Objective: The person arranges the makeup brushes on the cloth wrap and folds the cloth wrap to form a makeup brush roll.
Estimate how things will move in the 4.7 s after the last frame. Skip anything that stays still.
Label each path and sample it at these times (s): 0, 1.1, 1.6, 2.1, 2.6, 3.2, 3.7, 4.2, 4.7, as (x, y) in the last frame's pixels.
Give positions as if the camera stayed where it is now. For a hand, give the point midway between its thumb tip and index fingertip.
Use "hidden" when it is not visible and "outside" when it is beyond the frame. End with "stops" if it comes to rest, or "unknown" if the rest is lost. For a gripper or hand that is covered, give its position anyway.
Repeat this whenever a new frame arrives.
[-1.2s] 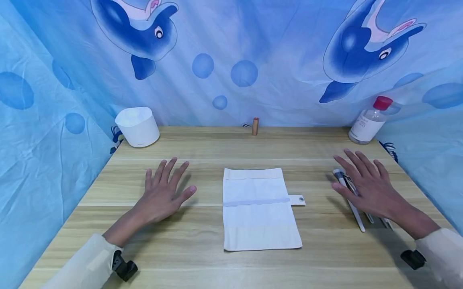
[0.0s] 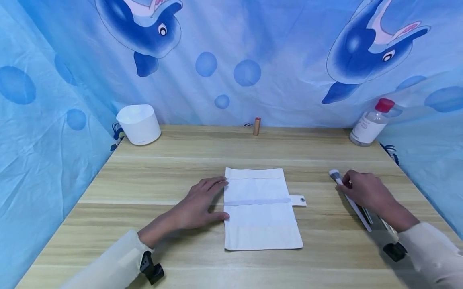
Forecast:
large white makeup brush with gray and white bristles: (352, 201) (334, 185) (323, 179) (312, 174) (307, 171) (298, 168) (287, 166) (275, 165) (265, 165)
right hand: (340, 188) (325, 169) (315, 164) (306, 159) (300, 155) (292, 151) (281, 149) (270, 147) (259, 145)

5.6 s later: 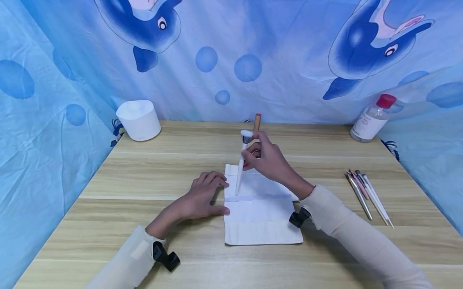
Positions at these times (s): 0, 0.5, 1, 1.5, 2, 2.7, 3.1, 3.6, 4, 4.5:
large white makeup brush with gray and white bristles: (241, 163) (236, 166) (236, 170) (235, 173) (233, 181) (232, 186) (233, 187) (232, 204) stops
right hand: (241, 147) (236, 151) (234, 153) (231, 156) (228, 162) (227, 168) (229, 169) (229, 186) (233, 198) (241, 191)

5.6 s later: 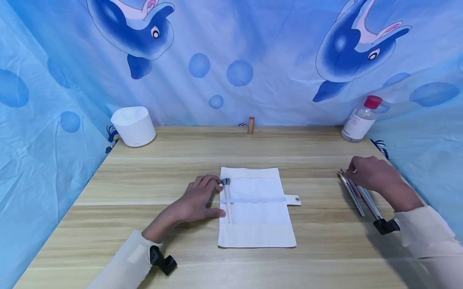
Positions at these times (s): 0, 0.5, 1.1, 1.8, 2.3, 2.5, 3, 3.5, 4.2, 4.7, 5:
wide metallic makeup brush: (351, 193) (352, 194) (345, 183) (318, 159) (302, 154) (296, 155) (278, 154) (265, 159) (251, 168) (248, 174) (248, 174)
right hand: (348, 176) (344, 187) (336, 174) (318, 143) (303, 137) (298, 138) (280, 139) (266, 143) (252, 154) (247, 158) (247, 158)

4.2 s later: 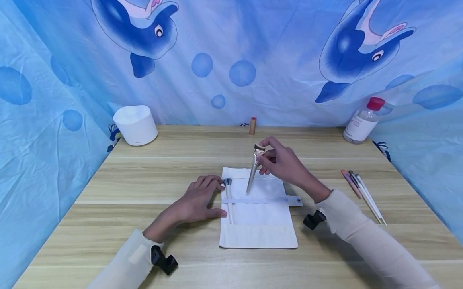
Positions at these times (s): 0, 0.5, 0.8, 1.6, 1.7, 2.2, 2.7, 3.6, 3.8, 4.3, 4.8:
wide metallic makeup brush: (254, 169) (250, 174) (250, 174) (251, 174) (251, 174) (247, 185) (246, 197) (246, 210) stops
right hand: (255, 154) (250, 158) (249, 158) (251, 157) (251, 159) (246, 166) (243, 179) (241, 194) (241, 192) (260, 174) (311, 163)

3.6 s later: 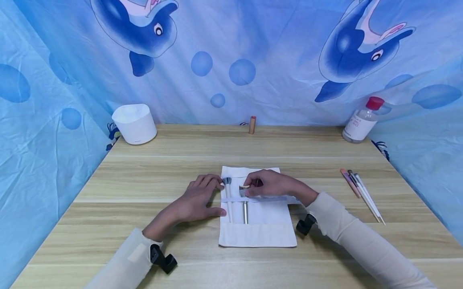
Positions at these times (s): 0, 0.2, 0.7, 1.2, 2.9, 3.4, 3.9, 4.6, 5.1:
slim white makeup brush with small gray tip: (370, 198) (370, 198) (370, 198) hidden (378, 194) (363, 175) (339, 163) (307, 157) (293, 157)
right hand: (241, 193) (241, 191) (260, 173) (310, 163) (371, 184) (358, 161) (337, 148) (307, 144) (291, 146)

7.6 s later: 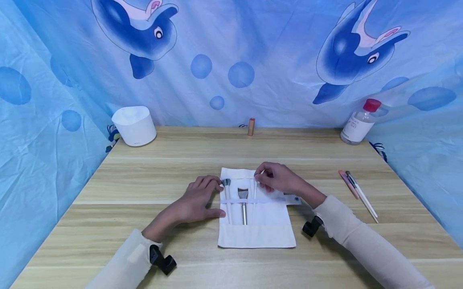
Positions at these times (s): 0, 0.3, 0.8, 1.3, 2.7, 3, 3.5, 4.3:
slim white makeup brush with small gray tip: (255, 199) (254, 209) stops
slim white makeup brush with dark tip: (362, 194) (362, 194) (362, 194) (362, 194) hidden (365, 177) (355, 168) (326, 161)
right hand: (253, 178) (252, 183) (261, 176) (328, 166) unknown

